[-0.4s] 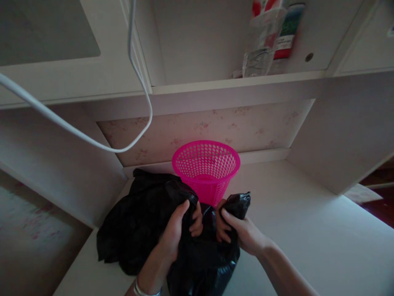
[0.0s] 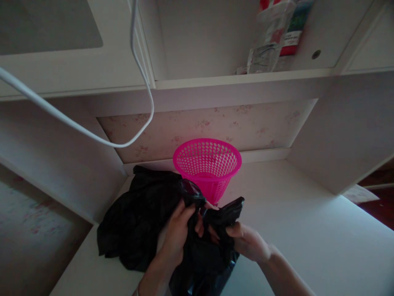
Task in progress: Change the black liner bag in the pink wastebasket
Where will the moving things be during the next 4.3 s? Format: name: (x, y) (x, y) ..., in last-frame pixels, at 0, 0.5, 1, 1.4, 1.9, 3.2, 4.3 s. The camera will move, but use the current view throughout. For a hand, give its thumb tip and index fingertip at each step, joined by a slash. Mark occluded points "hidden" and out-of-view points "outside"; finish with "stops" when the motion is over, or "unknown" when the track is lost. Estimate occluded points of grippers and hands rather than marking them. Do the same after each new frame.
filled black plastic bag: (206, 257) (202, 260) (211, 253) (215, 254) (211, 254) (219, 258) (216, 256)
left hand: (199, 204)/(199, 206) (208, 231)/(214, 215) (225, 242)/(228, 234) (233, 268)/(248, 264) (226, 251)/(228, 240) (216, 249)/(227, 236) (207, 251)/(225, 246)
right hand: (225, 229)/(207, 227) (208, 219)/(211, 218) (226, 215)/(221, 187) (215, 214)/(213, 220) (236, 203)/(229, 206) (217, 243)/(209, 221) (224, 231)/(215, 225)

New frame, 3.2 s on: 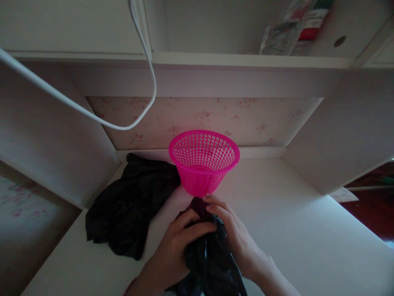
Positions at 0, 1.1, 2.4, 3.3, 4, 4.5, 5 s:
filled black plastic bag: (209, 251) (206, 249) (200, 241) (202, 252) (249, 232) (282, 202) (272, 194)
left hand: (207, 242)/(219, 230) (197, 243)/(217, 240) (206, 207)/(215, 206) (215, 204)/(220, 212) (215, 230)/(212, 207) (205, 234)/(205, 234) (178, 233)/(180, 234)
right hand: (209, 236)/(202, 215) (217, 224)/(208, 218) (231, 215)/(225, 207) (207, 220)/(204, 230) (258, 215)/(251, 208) (288, 183)/(287, 181) (270, 176)/(283, 166)

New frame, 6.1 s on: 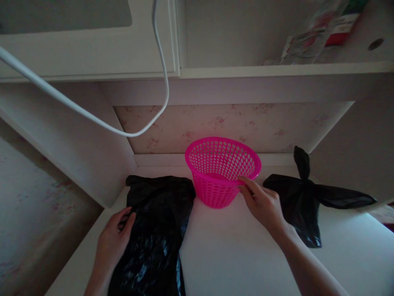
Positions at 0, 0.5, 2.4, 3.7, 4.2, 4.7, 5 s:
empty black plastic bag: (154, 233) (151, 230) (168, 230) (163, 219) (174, 175) (184, 137) (201, 131)
pink mesh wastebasket: (221, 171) (231, 182) (231, 182) (231, 182) (231, 182) (236, 185) (235, 186)
left hand: (133, 214)/(131, 211) (121, 205)/(121, 202) (166, 223)/(165, 221) (169, 229)/(175, 223) unknown
right hand: (241, 186)/(237, 180) (227, 241)/(222, 237) (189, 237)/(186, 206) (175, 264)/(164, 210) (259, 210)/(261, 193) (248, 211)/(243, 202) (242, 212)/(236, 207)

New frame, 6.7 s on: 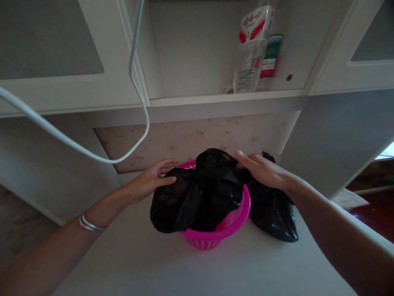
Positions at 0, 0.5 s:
left hand: (177, 174)/(179, 164) (175, 201)/(177, 169)
right hand: (231, 163)/(235, 178) (233, 201)/(216, 174)

